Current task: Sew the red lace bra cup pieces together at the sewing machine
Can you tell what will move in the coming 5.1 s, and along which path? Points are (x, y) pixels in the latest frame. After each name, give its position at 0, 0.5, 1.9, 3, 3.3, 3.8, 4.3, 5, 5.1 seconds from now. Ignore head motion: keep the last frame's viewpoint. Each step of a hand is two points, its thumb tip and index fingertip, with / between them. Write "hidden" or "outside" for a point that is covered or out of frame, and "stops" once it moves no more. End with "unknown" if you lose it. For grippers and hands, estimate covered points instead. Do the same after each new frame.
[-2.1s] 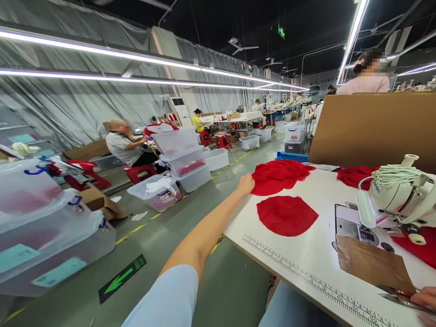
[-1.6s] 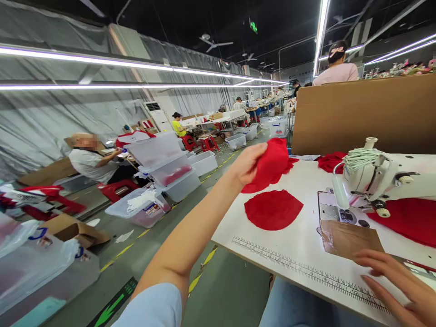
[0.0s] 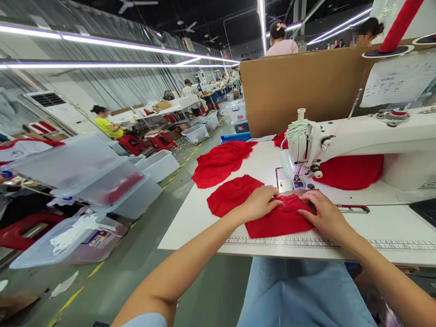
red lace bra cup piece: (281, 216) (264, 219) (279, 207) (265, 234) (279, 230) (279, 207) stops
left hand: (281, 202)/(276, 203) (269, 199)/(264, 202) (279, 182)/(276, 184) (271, 196)/(261, 205) (278, 197)/(271, 203) (274, 177)/(275, 180) (286, 197)/(290, 191) (285, 191)/(289, 188) (284, 190)/(289, 188)
right hand: (298, 207)/(299, 202) (291, 209)/(271, 212) (318, 204)/(320, 210) (287, 219)/(292, 220) (311, 229)/(309, 237) (317, 206)/(303, 208) (309, 203)/(305, 205) (304, 210)/(297, 204) (304, 210)/(297, 204)

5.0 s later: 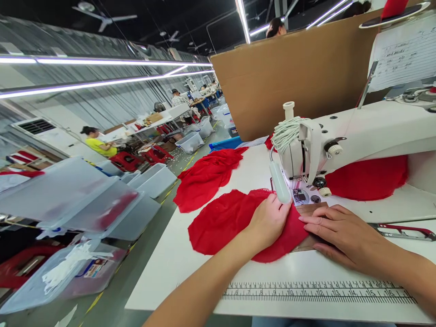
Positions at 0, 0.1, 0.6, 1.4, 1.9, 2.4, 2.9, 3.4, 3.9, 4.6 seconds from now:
red lace bra cup piece: (279, 229) (279, 228) (277, 223) (275, 209) (268, 205) (267, 205) (267, 206) (267, 206) (270, 206) (271, 207)
left hand: (285, 208)/(290, 202) (283, 208)/(290, 202) (283, 204)/(292, 199) (287, 203)/(292, 204) (291, 216)/(294, 223) (296, 215)/(299, 222) (301, 217)/(298, 226) (302, 219)/(299, 226) (286, 207)/(292, 206) (283, 207)/(291, 202)
right hand: (313, 239)/(302, 229) (313, 239)/(302, 229) (311, 235)/(301, 226) (313, 232)/(303, 223) (326, 228)/(312, 227) (323, 238)/(308, 239) (325, 241)/(308, 240) (328, 231)/(315, 232) (329, 236)/(312, 236) (329, 236)/(313, 237)

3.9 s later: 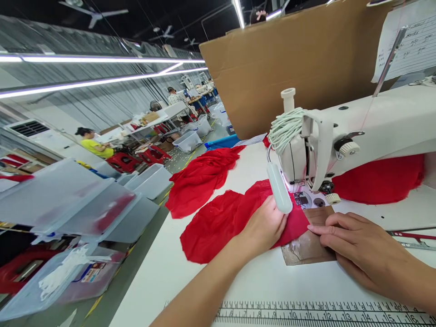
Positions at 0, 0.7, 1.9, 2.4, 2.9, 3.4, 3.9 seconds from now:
left hand: (287, 212)/(294, 211) (284, 212)/(292, 206) (284, 214)/(294, 203) (284, 211)/(293, 202) (304, 249)/(304, 221) (300, 241)/(301, 216) (303, 242)/(299, 216)
right hand: (337, 246)/(317, 245) (337, 246)/(319, 247) (333, 244)/(314, 246) (327, 239)/(307, 240) (327, 239)/(310, 241) (324, 232)/(312, 240) (325, 230)/(307, 231)

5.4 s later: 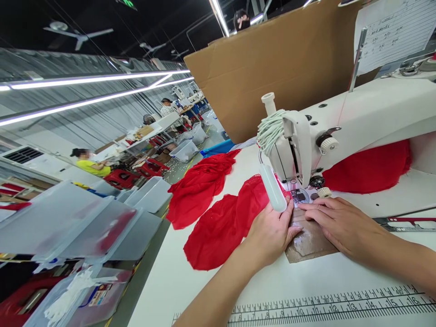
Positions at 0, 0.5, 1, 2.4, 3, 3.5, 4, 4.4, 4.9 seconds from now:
red lace bra cup piece: (259, 202) (263, 200) (279, 237) (284, 252) (283, 251) (282, 245) (280, 240) stops
left hand: (303, 228)/(293, 204) (245, 218)/(254, 219) (303, 289)/(296, 271) (298, 234)/(303, 213) (298, 232)/(303, 213) (309, 242)/(301, 210) (313, 249)/(303, 217) (293, 233)/(302, 219) (315, 254)/(305, 219)
right hand: (323, 220)/(306, 221) (323, 219)/(304, 219) (326, 221)/(303, 213) (322, 242)/(310, 242) (324, 241)/(313, 242) (320, 239)/(307, 238) (327, 247)/(312, 245) (330, 253)/(316, 253) (329, 254)/(316, 258)

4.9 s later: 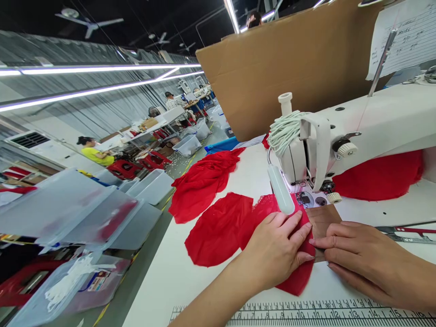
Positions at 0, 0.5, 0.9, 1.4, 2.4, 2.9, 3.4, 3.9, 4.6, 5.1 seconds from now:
red lace bra cup piece: (281, 242) (279, 235) (278, 225) (277, 225) (275, 216) (273, 216) (276, 268) (280, 273) (182, 307) (146, 284)
left hand: (317, 259)/(309, 223) (315, 254)/(306, 216) (311, 246)/(304, 212) (312, 248)/(304, 215) (312, 244)/(303, 208) (316, 244)/(304, 207) (317, 315)/(309, 262) (279, 227)/(274, 223) (86, 290)/(124, 276) (120, 245)/(139, 245)

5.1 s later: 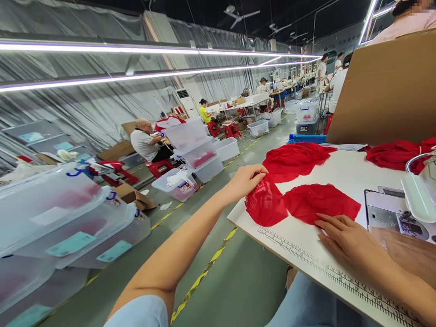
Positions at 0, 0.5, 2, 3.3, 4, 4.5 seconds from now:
red lace bra cup piece: (266, 202) (290, 213) (263, 216) (262, 212) stops
red lace bra cup piece: hidden hidden hidden (293, 161) (289, 162) (327, 198)
left hand: (264, 173)/(267, 179) (259, 185)/(254, 199) (277, 198)/(266, 199) (280, 172)/(283, 173) (276, 145)/(279, 146) (310, 158)/(303, 166)
right hand: (319, 233)/(313, 223) (332, 227)/(322, 224) (316, 237)/(308, 235) (325, 221)/(316, 212) (331, 223)/(318, 211) (373, 201)/(324, 208)

